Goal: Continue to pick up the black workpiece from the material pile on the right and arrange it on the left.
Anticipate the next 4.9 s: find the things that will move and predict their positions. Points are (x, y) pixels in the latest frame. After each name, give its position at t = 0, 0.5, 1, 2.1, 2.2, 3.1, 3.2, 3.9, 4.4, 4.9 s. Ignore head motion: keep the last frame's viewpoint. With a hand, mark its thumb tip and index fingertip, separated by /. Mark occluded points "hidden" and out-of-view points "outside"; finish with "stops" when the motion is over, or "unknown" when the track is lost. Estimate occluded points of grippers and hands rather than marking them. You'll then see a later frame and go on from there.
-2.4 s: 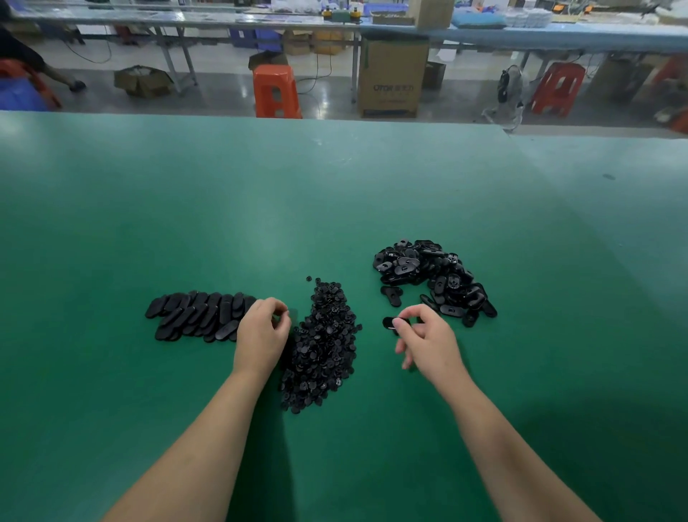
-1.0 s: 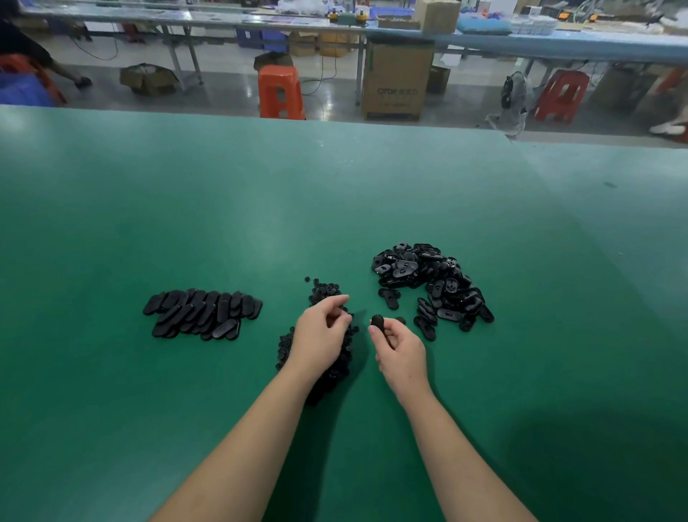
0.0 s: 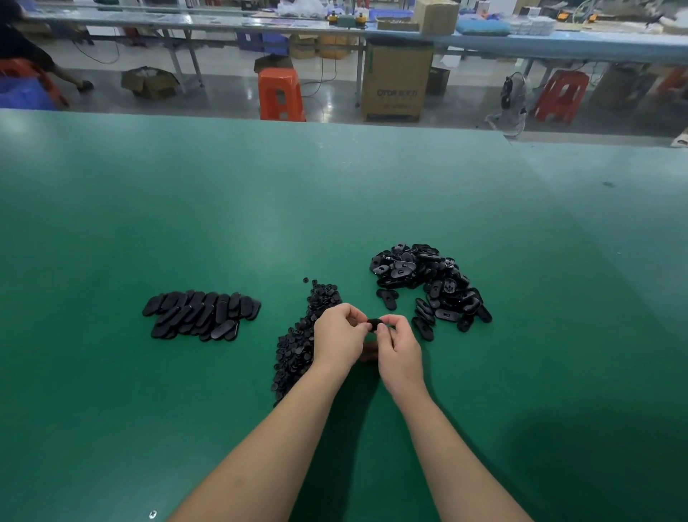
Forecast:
black oval plastic shell: (374, 324) (377, 320) (375, 324) (371, 324) (373, 325) (221, 306) (187, 309) hidden hidden hidden
left hand: (366, 323)/(363, 322) (371, 319)/(369, 320) (374, 326)/(368, 326) (367, 327)/(367, 330) (368, 326)/(367, 329) (225, 308)/(220, 300) (195, 309)/(189, 301) (272, 307)/(281, 299) (295, 284)/(303, 270) (274, 327)/(276, 321)
right hand: (381, 326)/(377, 327) (384, 322)/(377, 320) (377, 329)/(368, 326) (377, 328)/(368, 325) (374, 327)/(368, 325) (377, 323)/(368, 324) (375, 325)/(366, 326) (368, 330)/(361, 331) stops

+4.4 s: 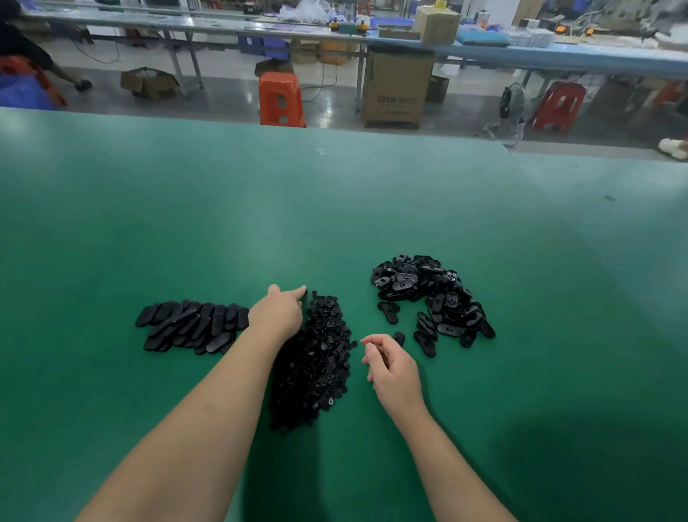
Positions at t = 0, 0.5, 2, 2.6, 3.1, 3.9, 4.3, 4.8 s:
black oval plastic shell: (399, 338) (399, 338) (384, 343) (373, 344) (372, 350) (375, 342) stops
small black round button: (304, 292) hidden hidden hidden (262, 326) (370, 340) hidden hidden
left hand: (294, 296)/(302, 281) (272, 342)/(274, 334) (261, 338)/(262, 352) (260, 338)/(263, 340) (262, 329)/(263, 322) (363, 339)/(369, 341) (364, 337)/(361, 324) (367, 342)/(371, 343)
right hand: (368, 346)/(359, 348) (372, 349)/(362, 347) (388, 342)/(389, 341) (369, 349)/(372, 345) (373, 345)/(369, 342) stops

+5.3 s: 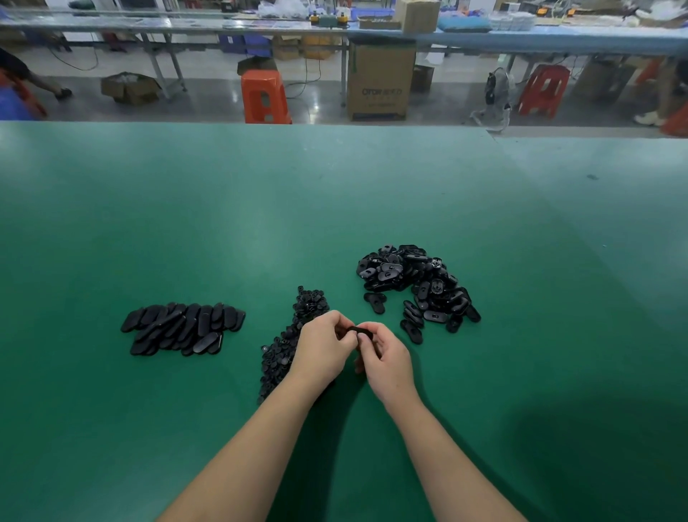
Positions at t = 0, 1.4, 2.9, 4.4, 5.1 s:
black oval plastic shell: (362, 332) (177, 319) hidden hidden hidden
left hand: (352, 331)/(353, 332) (189, 317)/(182, 311) (264, 343)/(262, 346) (269, 334)/(268, 324) (266, 333)/(265, 323)
right hand: (360, 337)/(355, 332) (362, 334)/(353, 333) (360, 337)/(351, 339) (412, 337)/(416, 328) (410, 336)/(407, 322)

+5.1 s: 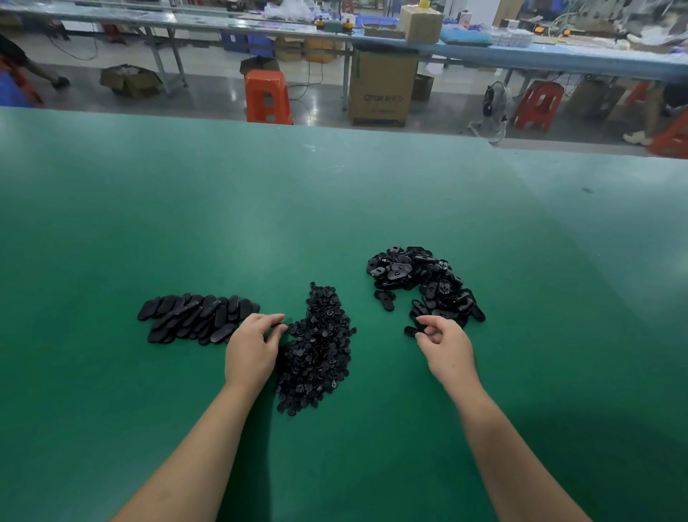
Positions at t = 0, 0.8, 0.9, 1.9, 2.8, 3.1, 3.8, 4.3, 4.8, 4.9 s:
black oval plastic shell: (423, 326) (379, 332) (378, 331) (393, 333) (387, 329) (387, 329) (385, 328) (387, 327) (392, 328) (394, 328)
left hand: (281, 326)/(280, 316) (274, 326)/(278, 321) (273, 326)/(278, 320) (383, 319)/(391, 321) (376, 327)/(382, 328) (375, 329)/(381, 330) (381, 326)/(376, 321) (384, 330)/(385, 332) stops
right hand: (419, 333)/(417, 319) (384, 336)/(379, 331) (383, 336)/(380, 328) (380, 334)/(378, 336) (386, 336)/(377, 328) (386, 335)/(378, 325) (389, 335)/(378, 330) (395, 329)/(385, 330) stops

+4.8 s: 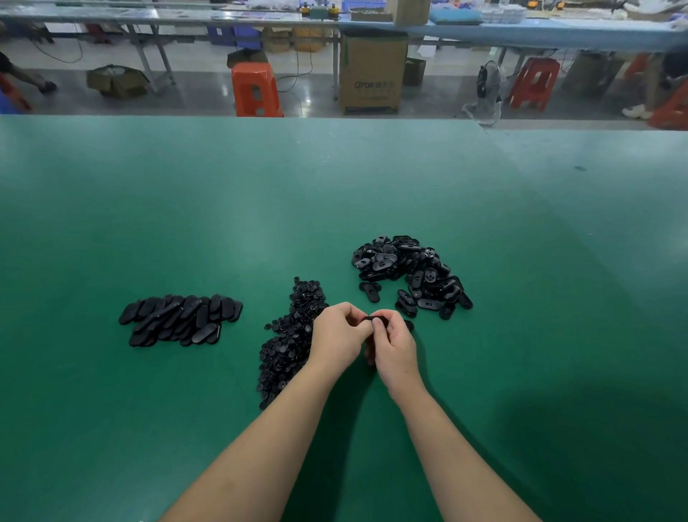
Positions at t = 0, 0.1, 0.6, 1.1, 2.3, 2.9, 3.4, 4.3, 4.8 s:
black oval plastic shell: (375, 320) (377, 320) (350, 316) (204, 312) hidden hidden hidden hidden hidden
black oval plastic shell: (410, 325) (410, 325) (410, 325) (410, 325) hidden (390, 333) (370, 319) (362, 322) (365, 325)
left hand: (368, 321)/(367, 324) (367, 321)/(369, 323) (341, 322)/(340, 313) (209, 314)/(194, 312) (259, 323)/(256, 331) (255, 324)/(256, 327) (249, 328)/(256, 324) (300, 306)/(302, 303) (349, 323)/(356, 326)
right hand: (375, 322)/(369, 323) (376, 322)/(371, 323) (372, 318)/(366, 316) (365, 322)/(359, 329) (377, 329)/(375, 318) (390, 332)/(395, 316) (374, 329)/(370, 302) (369, 329)/(364, 320) (369, 333)/(360, 317)

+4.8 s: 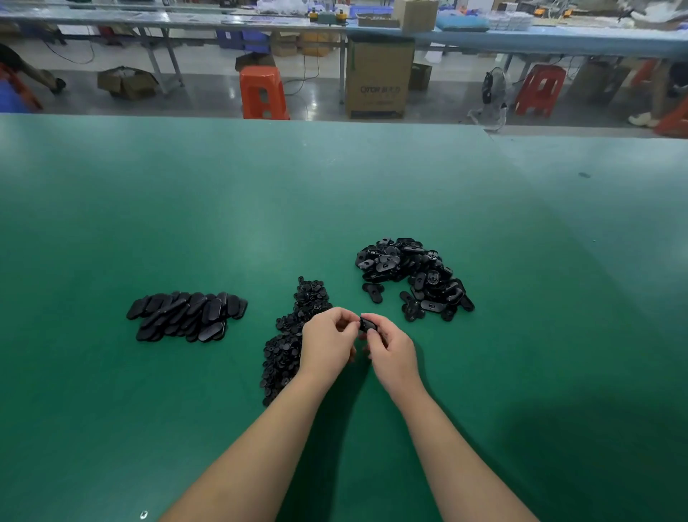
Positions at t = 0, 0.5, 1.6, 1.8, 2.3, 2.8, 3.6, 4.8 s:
black oval plastic shell: (368, 324) (369, 326) (372, 322) (371, 322) (363, 324) (194, 300) hidden hidden
left hand: (352, 323)/(359, 325) (354, 324)/(359, 323) (361, 323)/(364, 325) (362, 324)/(363, 325) (358, 324)/(363, 312) (196, 303)/(190, 299) (268, 317)/(274, 313) (271, 321)/(272, 326)
right hand: (371, 333)/(363, 317) (371, 332)/(361, 316) (374, 327)/(363, 318) (372, 326)/(362, 318) (373, 324)/(363, 321) (370, 324)/(362, 322) (367, 326)/(360, 326) (395, 324)/(391, 313)

